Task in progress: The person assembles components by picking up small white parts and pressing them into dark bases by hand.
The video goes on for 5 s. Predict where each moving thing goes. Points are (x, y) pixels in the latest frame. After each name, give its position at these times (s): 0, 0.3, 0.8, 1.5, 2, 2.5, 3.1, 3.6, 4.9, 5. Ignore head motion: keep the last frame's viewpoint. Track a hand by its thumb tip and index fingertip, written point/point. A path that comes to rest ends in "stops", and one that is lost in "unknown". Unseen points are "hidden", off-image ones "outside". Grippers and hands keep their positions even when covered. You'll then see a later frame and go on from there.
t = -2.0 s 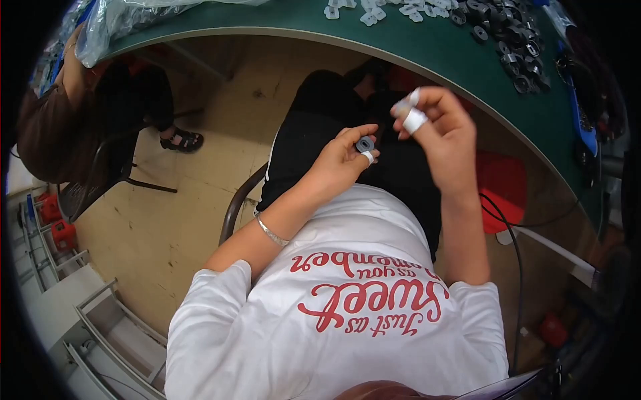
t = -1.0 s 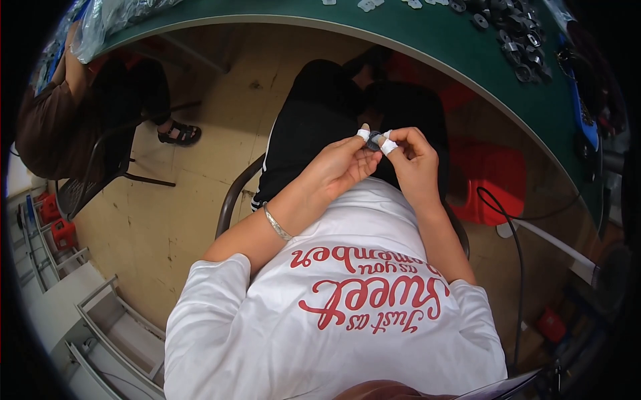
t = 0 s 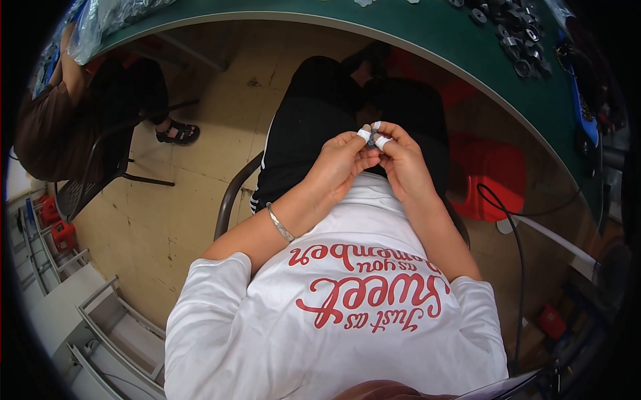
dark round plastic base: (372, 141) (372, 145) (374, 150) (380, 143) (351, 125) (318, 98) (314, 103) (324, 114) (347, 123) (342, 120)
left hand: (364, 132)/(372, 139) (363, 136)/(370, 144) (367, 142)/(369, 153) (378, 152)/(382, 135) (345, 137)/(348, 112) (131, 54)/(121, 46) (311, 112)/(306, 91) (320, 126)/(318, 106) (342, 132)/(339, 125) (343, 127)/(343, 116)
right hand: (383, 138)/(374, 126) (380, 142)/(375, 135) (383, 153)/(383, 145) (393, 137)/(391, 127) (357, 123)/(356, 106) (324, 96)/(323, 84) (318, 99)/(319, 90) (331, 112)/(336, 100) (358, 120)/(353, 118) (355, 120)/(348, 117)

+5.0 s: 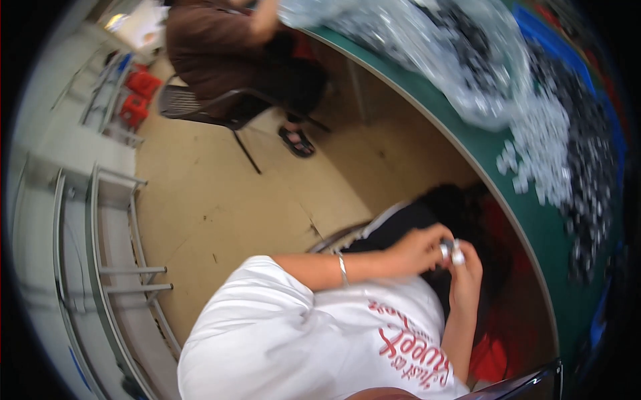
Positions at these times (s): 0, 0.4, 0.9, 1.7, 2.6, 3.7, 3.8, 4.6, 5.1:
dark round plastic base: (448, 245) (444, 250) (445, 255) (471, 250) hidden hidden hidden hidden hidden
left hand: (446, 251)/(449, 242) (442, 249)/(444, 251) (444, 257)/(446, 259) (468, 252)/(468, 247) (559, 223)/(559, 217) (544, 230)/(551, 226) (542, 233)/(547, 228) (553, 231)/(556, 220) (465, 288)/(469, 285)
right hand: (456, 251)/(452, 245) (455, 256)/(449, 251) (455, 259)/(450, 253) (467, 261)/(478, 251) (563, 235)/(571, 220) (564, 234)/(577, 210) (565, 232)/(574, 205) (565, 232)/(574, 211) (550, 209)/(554, 189)

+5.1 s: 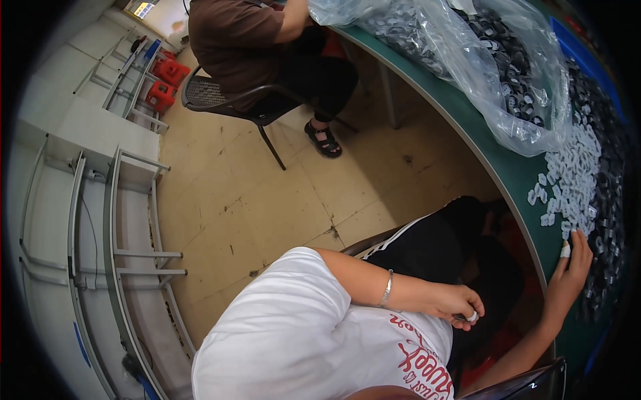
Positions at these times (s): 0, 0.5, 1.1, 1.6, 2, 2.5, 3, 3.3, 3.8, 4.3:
dark round plastic base: hidden hidden hidden (460, 307) (453, 297) (448, 300) (445, 301) (446, 300) (445, 303) hidden
small white plastic insert: hidden hidden hidden (574, 277) (480, 300) (475, 299) (470, 299) (466, 298) hidden hidden
left hand: (475, 319)/(480, 316) (468, 316)/(475, 311) (478, 302)/(471, 310) (477, 291)/(475, 304) (469, 280)/(473, 292) (466, 284)/(462, 298) (463, 287)/(459, 299) (462, 288)/(462, 299) (461, 293)/(462, 300) (459, 296)/(459, 301)
right hand: (571, 251)/(578, 231) (574, 252)/(581, 235) (574, 251)/(578, 243) (573, 285)/(580, 274) (484, 305)/(487, 298) (477, 305)/(480, 298) (471, 307)/(478, 300) (468, 305)/(473, 300) (466, 301)/(469, 297) (463, 304)/(465, 296)

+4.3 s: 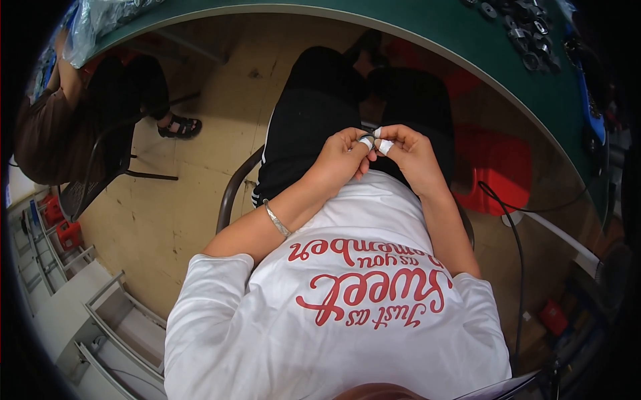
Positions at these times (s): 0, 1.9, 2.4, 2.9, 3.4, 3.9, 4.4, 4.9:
dark round plastic base: (369, 139) outside hidden hidden hidden hidden hidden hidden
dark round plastic base: hidden hidden (360, 112) (375, 127) (385, 134) (386, 131) (375, 134) (378, 131)
small white plastic insert: hidden hidden outside (396, 105) (391, 123) (390, 124) (380, 124) (388, 123)
right hand: (381, 143)/(375, 134) (455, 66)/(460, 45) outside (409, 110)/(405, 98) (400, 127)/(399, 117) (397, 127)/(394, 115) (388, 132)/(385, 121) (396, 128)/(393, 119)

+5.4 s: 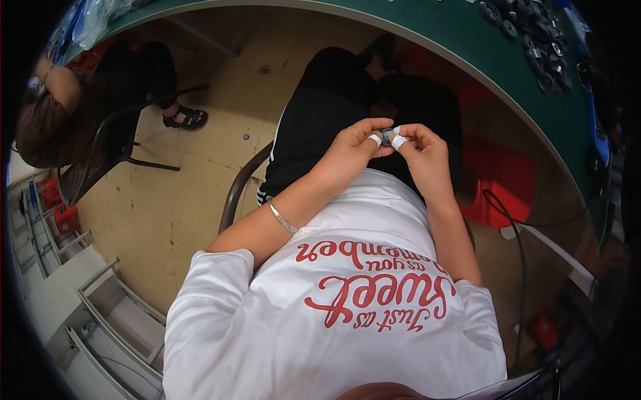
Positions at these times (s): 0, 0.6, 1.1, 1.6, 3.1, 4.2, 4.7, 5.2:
dark round plastic base: hidden hidden hidden hidden hidden (405, 117) (394, 114) (393, 127)
small white plastic insert: hidden hidden hidden hidden hidden hidden (420, 108) (406, 121)
left hand: (380, 137)/(391, 124) (377, 134)/(384, 127) (386, 135)/(387, 128) (384, 137)/(383, 111) (490, 17)/(496, 12) (402, 119)/(408, 104) (387, 121)/(396, 101) (385, 130)/(395, 110)
right hand: (396, 140)/(395, 134) (393, 137)/(388, 132) (399, 135)/(393, 131) (402, 130)/(396, 126) (512, 57)/(520, 51) (473, 7)/outside (426, 111)/(421, 95) (414, 129)/(412, 116)

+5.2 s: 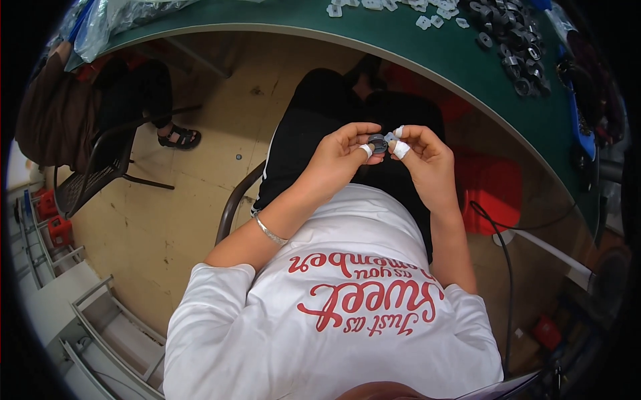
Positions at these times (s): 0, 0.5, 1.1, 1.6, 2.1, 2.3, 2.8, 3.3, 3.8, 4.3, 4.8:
dark round plastic base: (378, 144) (369, 143) (378, 142) (376, 146) (369, 153) (369, 153) (371, 148) (377, 151) (379, 109) hidden hidden
left hand: (370, 148)/(380, 128) (368, 151)/(378, 137) (370, 153)/(376, 135) (371, 156)/(376, 142) (367, 152)/(372, 147) (368, 153)/(372, 147) (371, 156)/(374, 135) (373, 163)/(382, 134) (369, 114)/(384, 91) (483, 53)/(487, 37) (444, 120)/(461, 90)
right hand: (397, 145)/(395, 133) (394, 145)/(393, 135) (386, 150)/(390, 140) (385, 152)/(390, 142) (383, 158)/(378, 149) (383, 156)/(377, 147) (389, 147)/(384, 139) (387, 144)/(385, 131) (406, 140)/(420, 103) (495, 77)/(504, 71) (470, 30)/(468, 20)

